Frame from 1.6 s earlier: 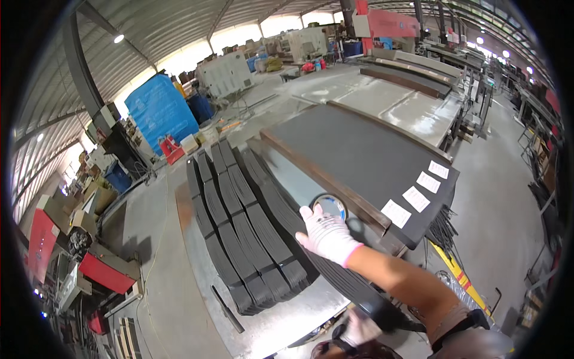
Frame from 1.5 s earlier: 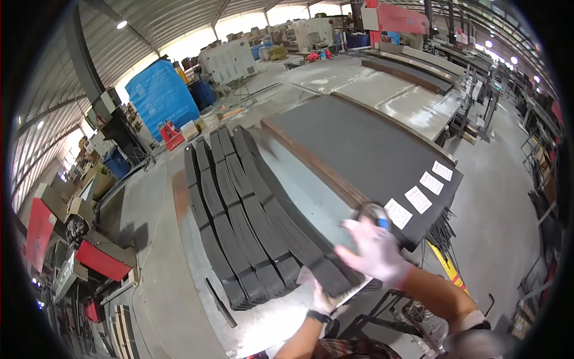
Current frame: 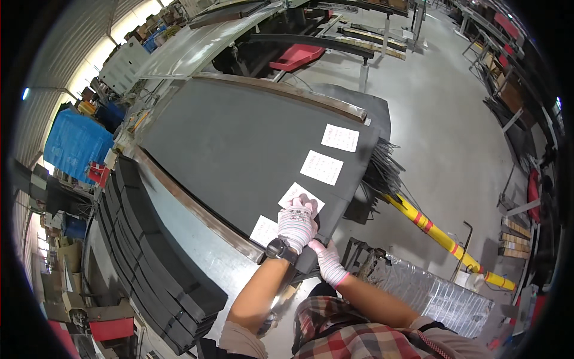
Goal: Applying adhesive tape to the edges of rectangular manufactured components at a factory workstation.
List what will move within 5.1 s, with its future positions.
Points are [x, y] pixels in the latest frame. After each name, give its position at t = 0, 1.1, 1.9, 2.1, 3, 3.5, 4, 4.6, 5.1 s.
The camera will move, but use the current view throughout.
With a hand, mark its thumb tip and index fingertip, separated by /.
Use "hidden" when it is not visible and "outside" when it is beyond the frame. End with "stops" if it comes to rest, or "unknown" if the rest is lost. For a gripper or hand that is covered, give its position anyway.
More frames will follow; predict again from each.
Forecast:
roll of black adhesive tape: hidden [428, 266] hidden hidden hidden [403, 284] [373, 236] [364, 226] [359, 250]
bundle of black foam strips: [197, 187] [210, 202] [185, 169] [181, 169] [183, 169] [201, 185] [246, 205] [245, 226] [247, 220]
left hand: [311, 224]/[308, 208] [210, 227]/[213, 227] [171, 136]/[174, 149] [163, 137]/[166, 152] [168, 135]/[171, 149] [174, 148]/[172, 146] [293, 291]/[293, 286] [330, 278]/[313, 274] [337, 289]/[332, 288]
right hand: [310, 241]/[316, 236] [400, 281]/[413, 266] [401, 300]/[401, 309] [407, 300]/[403, 310] [408, 286]/[400, 301] [408, 296]/[407, 293] [355, 257]/[359, 247] [348, 257]/[348, 244] [365, 253]/[363, 248]

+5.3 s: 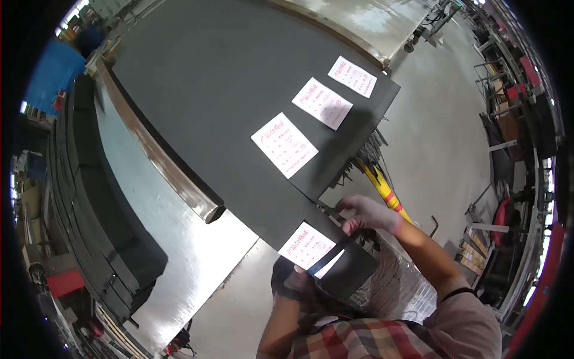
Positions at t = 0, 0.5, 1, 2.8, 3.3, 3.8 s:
roll of black adhesive tape: [343, 237] [330, 266] [369, 240] hidden hidden [350, 278]
bundle of black foam strips: [197, 162] [195, 151] [201, 155] [258, 202] [308, 225] [322, 250]
left hand: [305, 267]/[308, 246] [326, 278]/[314, 269] [327, 261]/[306, 242] [318, 261]/[301, 256] [344, 284]/[312, 257] [339, 301]/[325, 299]
right hand: [337, 239]/[337, 231] [329, 288]/[327, 257] [363, 210]/[367, 205] [348, 246]/[344, 240] [334, 245]/[351, 224] [354, 302]/[326, 297]

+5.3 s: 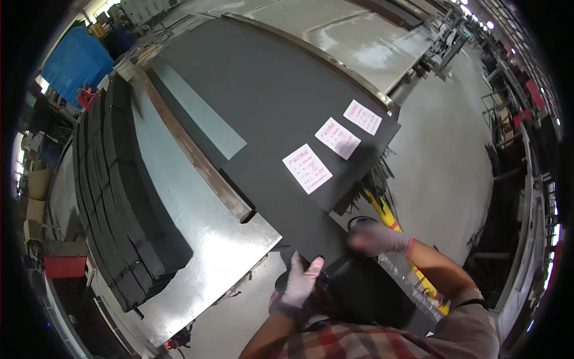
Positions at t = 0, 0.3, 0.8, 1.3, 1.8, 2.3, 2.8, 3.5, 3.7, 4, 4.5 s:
roll of black adhesive tape: [363, 227] [344, 222] [348, 270] [344, 271] [340, 272] hidden hidden [264, 240] [402, 247] [409, 236] [417, 220]
bundle of black foam strips: [334, 265] [371, 288] [368, 299] [367, 287] [374, 313] [392, 300] [337, 306] [151, 176] [155, 167] [152, 157] [152, 157]
rusty square metal bar: [186, 145] [186, 145] [186, 145] [186, 145] [186, 145] [186, 145] [186, 145] [186, 145] [186, 145] [186, 145] [217, 125]
left hand: [328, 266]/[312, 250] [320, 251]/[311, 244] [343, 297]/[325, 291] [328, 282]/[327, 270] [323, 273]/[321, 275] [340, 244]/[347, 231] [221, 235]/[237, 220] [191, 249]/[210, 234] [203, 232]/[212, 222] [196, 238]/[212, 224] [257, 172]/[225, 163]
right hand: [355, 246]/[368, 242] [329, 250]/[334, 228] [361, 295]/[338, 284] [353, 241]/[349, 228] [337, 291]/[345, 259] [393, 218]/[398, 219] [405, 339]/[404, 316] [253, 256]/[264, 221] [392, 250]/[402, 237] [403, 264]/[399, 268] [405, 222]/[407, 216]

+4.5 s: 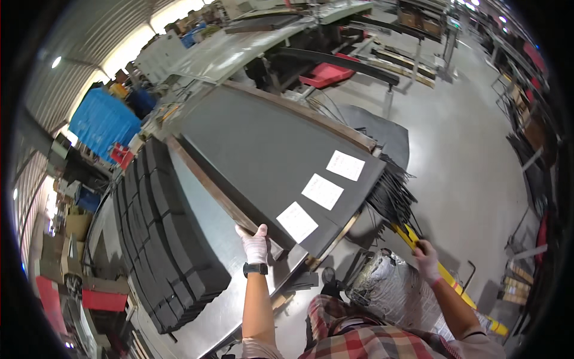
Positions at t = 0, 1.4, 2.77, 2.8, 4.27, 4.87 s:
roll of black adhesive tape: [422, 247] [381, 239] [379, 258] [379, 258] [350, 278] hidden
bundle of black foam strips: [235, 173] [261, 204] [257, 202] [258, 201] [297, 235] [303, 235]
left hand: [257, 230]/[232, 225] [353, 294]/[336, 290] [350, 281]/[340, 274] [351, 282]/[341, 275] [331, 294]/[336, 294] [349, 276]/[342, 268]
right hand: [408, 251]/[410, 245] [376, 278]/[362, 262] [372, 248]/[374, 249] [377, 246]/[379, 246] [347, 293]/[345, 275] [364, 248]/[367, 247]

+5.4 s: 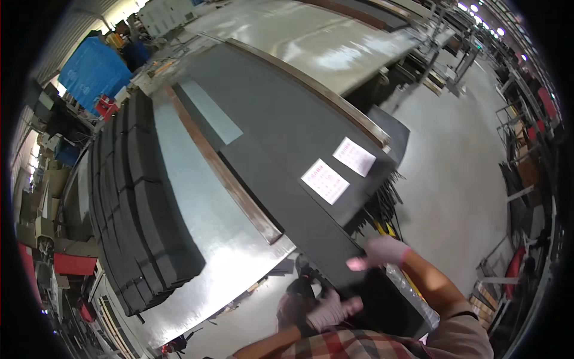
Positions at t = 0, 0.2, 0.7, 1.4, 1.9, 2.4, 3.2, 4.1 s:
roll of black adhesive tape: hidden hidden [380, 259] [342, 281] [381, 265] [380, 245] hidden hidden
bundle of black foam strips: [332, 251] [346, 259] [347, 266] [346, 262] [354, 269] [387, 302] [387, 301] [359, 289]
left hand: [358, 290]/[332, 265] [345, 272]/[319, 259] [324, 286]/[321, 292] [341, 286]/[332, 284] [342, 274]/[335, 263] [358, 295]/[334, 276] [339, 300]/[331, 306] [344, 307]/[350, 273]
right hand: [353, 268]/[367, 250] [349, 267]/[367, 251] [377, 248]/[372, 242] [344, 285]/[348, 266] [375, 244]/[379, 244] [358, 281]/[362, 251] [380, 266]/[377, 257] [357, 291]/[375, 273]

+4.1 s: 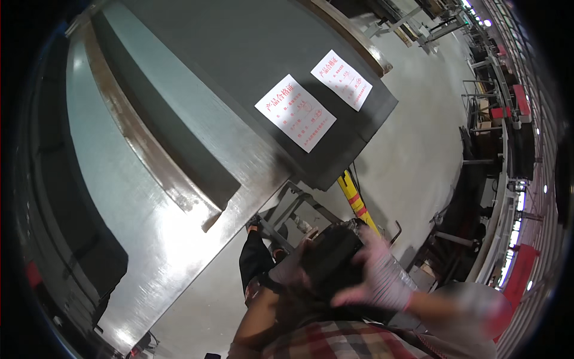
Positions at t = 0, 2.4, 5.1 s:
bundle of black foam strips: [339, 265] [340, 340] outside
left hand: [319, 284]/[320, 238] [242, 275]/[229, 266] unknown
right hand: [342, 276]/[365, 251] [444, 358]/[447, 342] outside

